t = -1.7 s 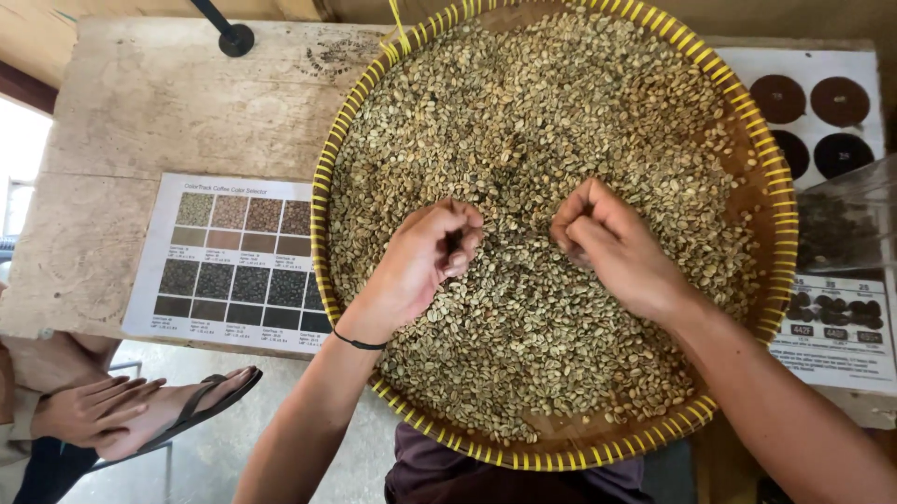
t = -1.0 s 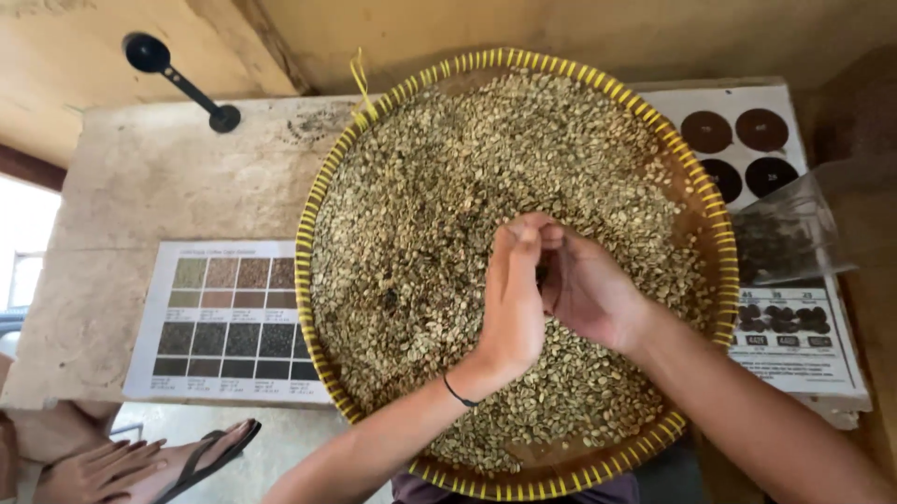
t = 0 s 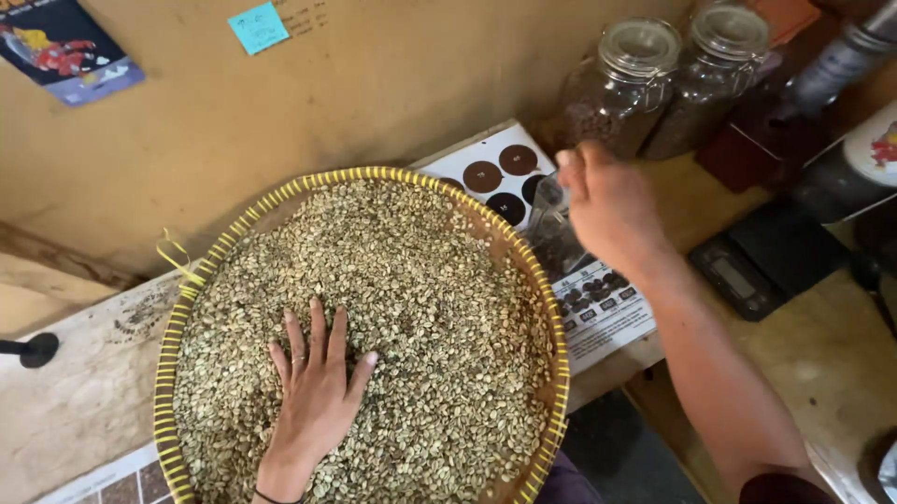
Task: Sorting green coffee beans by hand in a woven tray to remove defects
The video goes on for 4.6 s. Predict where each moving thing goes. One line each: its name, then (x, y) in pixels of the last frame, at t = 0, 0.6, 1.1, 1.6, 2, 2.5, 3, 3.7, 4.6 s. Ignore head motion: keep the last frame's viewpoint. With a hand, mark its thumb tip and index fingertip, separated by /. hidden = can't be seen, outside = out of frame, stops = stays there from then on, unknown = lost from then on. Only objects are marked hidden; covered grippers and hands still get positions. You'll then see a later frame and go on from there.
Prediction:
left hand: (375, 352)/(339, 304) (338, 357)/(324, 317) (311, 363)/(324, 348) (331, 377)/(336, 367) (338, 372)/(332, 370) (296, 361)/(294, 361) (291, 366)/(310, 357) (298, 371)/(306, 367) (349, 375)/(354, 365)
right hand: (562, 153)/(567, 180) (471, 252)/(449, 262) (353, 356)/(344, 362) (356, 335)/(351, 339) (364, 349)/(358, 347) (351, 372)/(353, 365) (359, 346)/(344, 360) (349, 378)/(344, 370) (363, 332)/(348, 348)

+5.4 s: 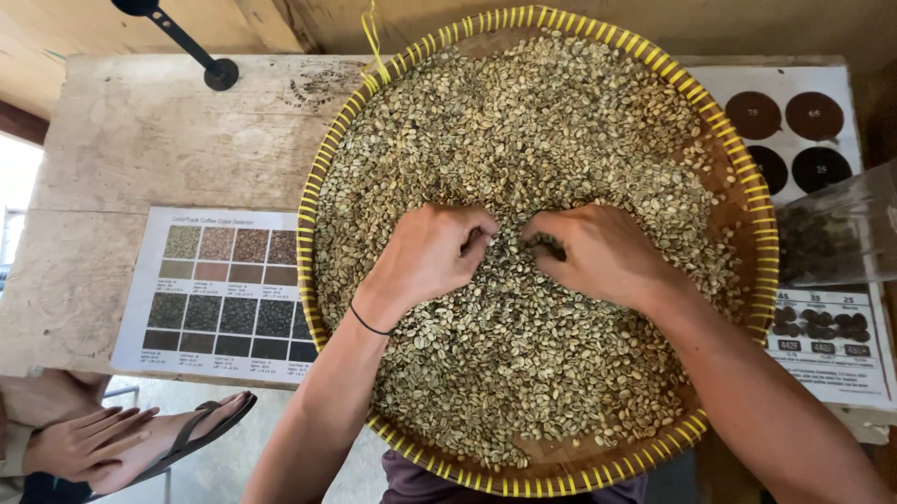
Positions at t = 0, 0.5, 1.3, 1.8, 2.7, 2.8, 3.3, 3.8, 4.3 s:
left hand: (486, 239)/(493, 237) (481, 252)/(490, 249) (498, 259)/(502, 252) (504, 261)/(501, 262) (468, 213)/(492, 222) (492, 229)/(505, 237) (494, 261)/(505, 254) (490, 258)/(497, 250) (492, 245)/(495, 233)
right hand: (539, 257)/(532, 243) (513, 260)/(511, 250) (555, 224)/(535, 227) (537, 246)/(523, 246) (529, 248)/(520, 240) (546, 239)/(537, 232) (548, 238)/(530, 242) (540, 268)/(529, 251) (553, 229)/(543, 225)

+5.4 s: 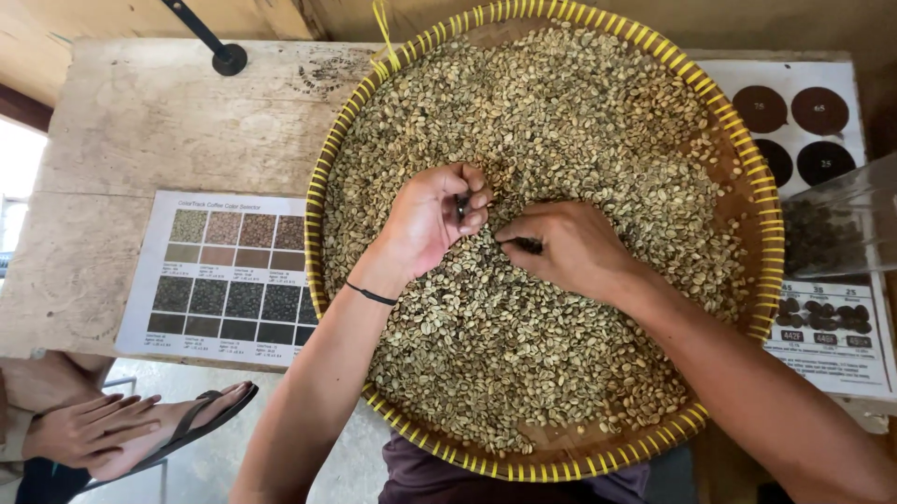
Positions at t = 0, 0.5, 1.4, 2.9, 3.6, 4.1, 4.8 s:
handful of dark defective coffee beans: (461, 207) hidden hidden (469, 239) hidden hidden (467, 222)
left hand: (466, 189)/(476, 184) (494, 241)/(503, 242) (477, 198)/(491, 212) (490, 256)/(488, 246) (467, 212)/(487, 221) (476, 252)/(491, 249) (490, 230)/(492, 229)
right hand: (508, 245)/(506, 245) (539, 225)/(530, 216) (527, 251)/(519, 244) (517, 252)/(509, 249) (507, 261)/(497, 255) (508, 262)/(496, 260) (524, 259)/(521, 253)

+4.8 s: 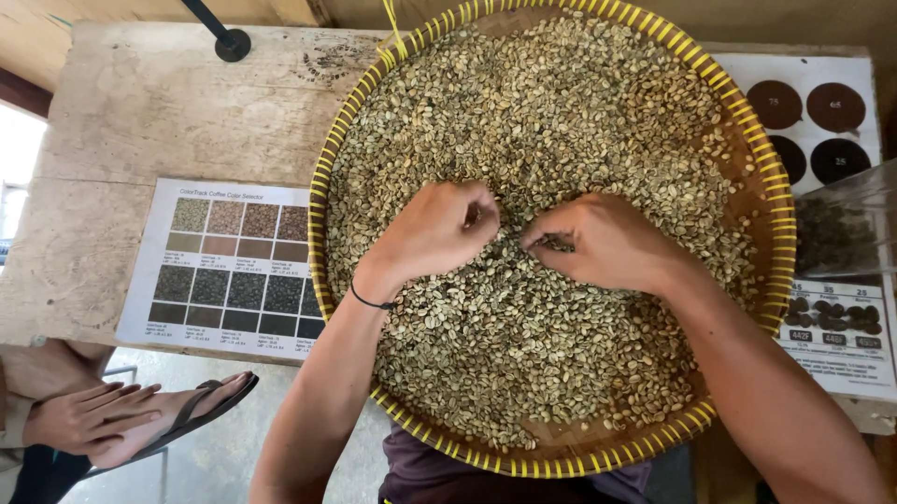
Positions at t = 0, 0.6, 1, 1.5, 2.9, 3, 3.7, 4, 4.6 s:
left hand: (496, 223)/(497, 223) (510, 203)/(520, 220) (507, 220)/(522, 234) (507, 223)/(528, 235) (487, 180)/(501, 202) (489, 178)/(506, 196) (500, 215)/(512, 217) (499, 242)/(508, 235) (500, 250)/(507, 244)
right hand: (531, 253)/(527, 248) (546, 251)/(535, 242) (569, 264)/(551, 253) (570, 279)/(555, 259) (555, 238)/(572, 261) (549, 246)/(544, 250) (553, 244)/(538, 235) (566, 233)/(550, 220) (543, 250)/(534, 246)

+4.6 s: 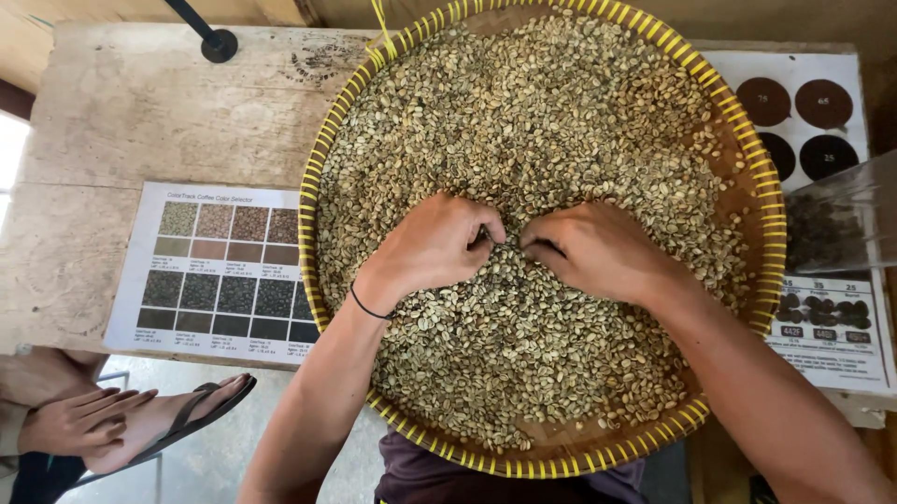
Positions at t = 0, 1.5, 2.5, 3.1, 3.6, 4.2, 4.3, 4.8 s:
handful of dark defective coffee beans: hidden (478, 244) hidden (474, 223) (485, 213) (500, 201) (535, 198) (570, 228)
left hand: (491, 250)/(498, 244) (492, 255)/(496, 249) (479, 196)/(490, 211) (496, 186)/(501, 205) (485, 203)/(504, 215) (502, 157)/(524, 174) (530, 148)/(558, 164) (628, 179)/(630, 127)
right hand: (534, 250)/(525, 245) (547, 214)/(520, 212) (532, 255)/(518, 254) (536, 259)/(521, 251) (541, 238)/(524, 245) (574, 169)/(559, 185) (579, 151)/(548, 187) (598, 150)/(538, 186)

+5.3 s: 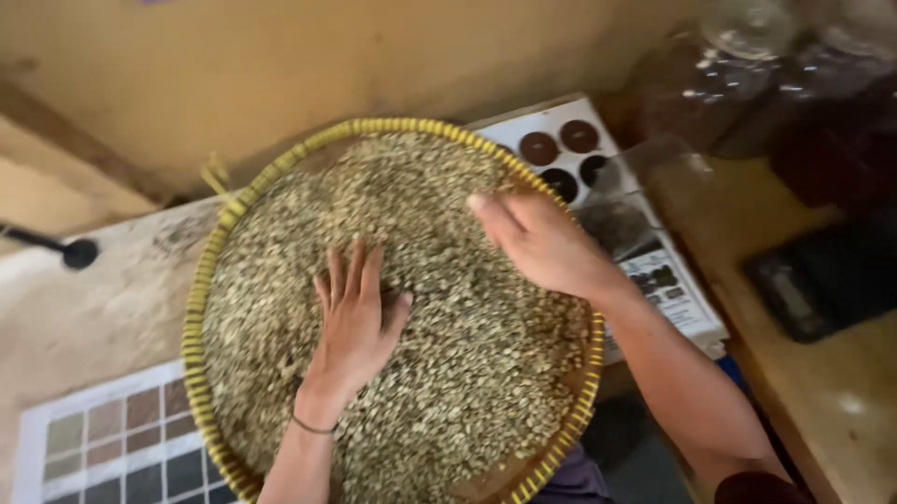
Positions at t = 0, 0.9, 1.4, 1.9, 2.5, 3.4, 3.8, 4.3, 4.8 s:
left hand: (409, 294)/(380, 247) (370, 304)/(367, 264) (270, 356)/(288, 343) (272, 418)/(271, 399) (268, 411)/(270, 390) (244, 400)/(247, 390) (237, 402)/(240, 388) (243, 406)/(249, 395) (271, 394)/(276, 389)
right hand: (479, 198)/(501, 247) (586, 167)/(549, 156) (364, 353)/(327, 350) (325, 368)/(315, 371) (329, 361)/(321, 358) (311, 395)/(305, 390) (301, 388)/(291, 392) (311, 387)/(300, 391) (291, 352)/(285, 356)

